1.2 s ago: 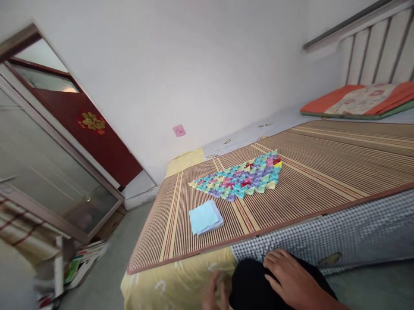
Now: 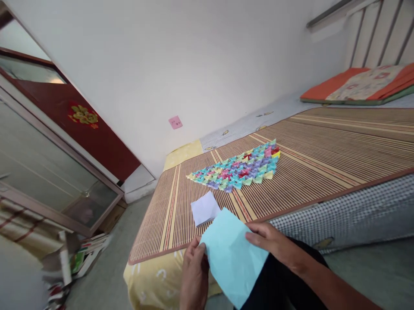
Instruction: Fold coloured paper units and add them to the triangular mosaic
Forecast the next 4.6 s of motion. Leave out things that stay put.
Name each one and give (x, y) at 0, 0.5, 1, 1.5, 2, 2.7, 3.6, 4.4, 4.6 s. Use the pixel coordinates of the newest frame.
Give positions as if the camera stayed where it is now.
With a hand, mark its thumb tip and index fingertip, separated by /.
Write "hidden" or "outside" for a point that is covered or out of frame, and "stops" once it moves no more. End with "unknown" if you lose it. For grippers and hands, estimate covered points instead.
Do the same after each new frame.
light blue paper square: (233, 256) (236, 253) (224, 241) (237, 247) (243, 251) (245, 252) (226, 234) (225, 237) (225, 237)
left hand: (207, 241)/(208, 243) (207, 251)/(212, 242) unknown
right hand: (245, 228)/(237, 238) (248, 233)/(242, 231) (240, 246)/(249, 259) (240, 232)/(242, 238) (245, 228)/(260, 240) (246, 230)/(262, 242) (243, 243)/(246, 252) (244, 239)/(254, 245) (244, 237)/(252, 244)

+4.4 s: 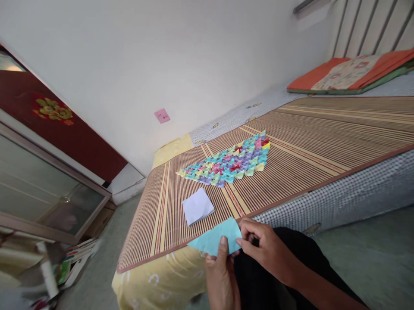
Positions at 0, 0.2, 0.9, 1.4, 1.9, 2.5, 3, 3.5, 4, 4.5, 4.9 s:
light blue paper square: (218, 238) (218, 238) (220, 238) (220, 240) (224, 241) (225, 235) (231, 225) (225, 233) (229, 228) (230, 227) (233, 232)
left hand: (227, 235)/(231, 240) (223, 236)/(227, 235) (228, 237)/(226, 229) (229, 236)/(223, 226) (232, 238)/(226, 227) (239, 237)/(238, 241) (228, 236)/(230, 233) (246, 238)/(240, 238) (236, 237)/(229, 236) (234, 240)/(237, 234) (232, 250)/(231, 241)
right hand: (238, 238)/(249, 244) (238, 236)/(247, 243) (237, 229)/(246, 239) (236, 233)/(247, 242) (233, 234)/(241, 233) (238, 226)/(247, 235) (243, 218)/(250, 226) (237, 227)/(244, 235) (241, 222)/(248, 229) (235, 226)/(238, 229) (237, 230)/(250, 237)

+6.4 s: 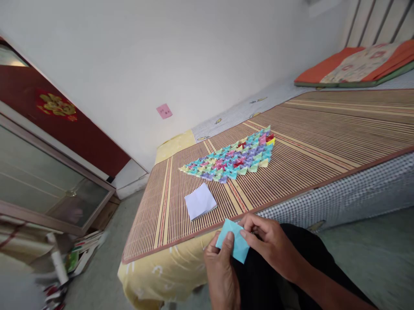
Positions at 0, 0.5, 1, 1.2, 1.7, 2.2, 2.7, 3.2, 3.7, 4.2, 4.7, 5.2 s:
light blue paper square: (234, 240) (234, 240) (234, 241) (232, 241) (233, 240) (235, 242) (245, 245) (245, 243) (242, 239) (242, 239) (241, 240) (235, 233)
left hand: (232, 231)/(236, 229) (234, 232)/(236, 233) (233, 231)/(234, 232) (232, 230)/(231, 230) (229, 229)/(231, 233) (235, 232)/(235, 241) (255, 243)/(255, 251) (253, 240)/(255, 238) (248, 241)/(249, 237) (248, 242)/(249, 240) (250, 239)/(252, 236) (240, 237)/(239, 230)
right hand: (241, 230)/(250, 239) (241, 231)/(249, 240) (240, 229)/(245, 232) (236, 232)/(244, 241) (233, 251)/(238, 257) (243, 229)/(247, 237) (244, 227)/(246, 236) (245, 228)/(247, 237) (256, 230)/(248, 224) (253, 233)/(247, 229) (252, 232)/(247, 236) (251, 240)/(243, 248)

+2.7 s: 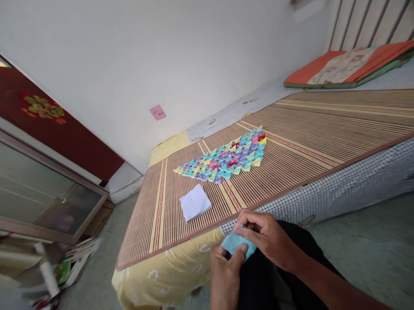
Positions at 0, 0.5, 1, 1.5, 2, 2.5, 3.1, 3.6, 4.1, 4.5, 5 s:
light blue paper square: (238, 245) (238, 243) (235, 239) (234, 239) (234, 240) (228, 233) (228, 235) (226, 234) (222, 231) (222, 231) (228, 232)
left hand: (247, 242)/(248, 250) (245, 239)/(247, 237) (241, 240)/(242, 236) (241, 242)/(243, 239) (242, 239)/(244, 235) (232, 236)/(232, 230) (223, 239)/(222, 225) (220, 238)/(218, 221) (226, 235)/(220, 244) (229, 235)/(222, 223) (236, 238)/(230, 223)
right hand: (237, 227)/(239, 235) (238, 228)/(240, 236) (248, 229)/(240, 224) (245, 232)/(239, 228) (244, 231)/(239, 236) (243, 239)/(236, 247) (242, 242)/(235, 248) (240, 244)/(232, 247) (238, 243)/(230, 244) (241, 224)/(238, 225) (237, 229)/(240, 236)

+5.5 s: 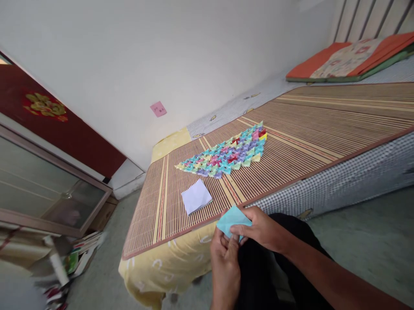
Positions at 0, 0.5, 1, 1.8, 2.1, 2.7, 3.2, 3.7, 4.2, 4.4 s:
light blue paper square: (233, 221) (237, 227) (233, 225) (225, 227) (218, 224) (219, 224) (218, 225) (221, 226) stops
left hand: (239, 229)/(232, 214) (232, 230)/(234, 229) (230, 227)/(232, 227) (227, 223)/(226, 219) (219, 222)/(217, 219) (220, 223)/(218, 223) (219, 224)/(217, 220) (223, 223)/(222, 221) (226, 223)/(223, 221) (228, 223)/(223, 221)
right hand: (230, 230)/(227, 227) (230, 231)/(234, 233) (232, 225)/(237, 227) (234, 218)/(235, 219) (238, 224)/(239, 231) (233, 229)/(236, 235) (237, 229)/(235, 235) (232, 226)/(238, 234) (234, 228)/(238, 235) (231, 226)/(237, 229)

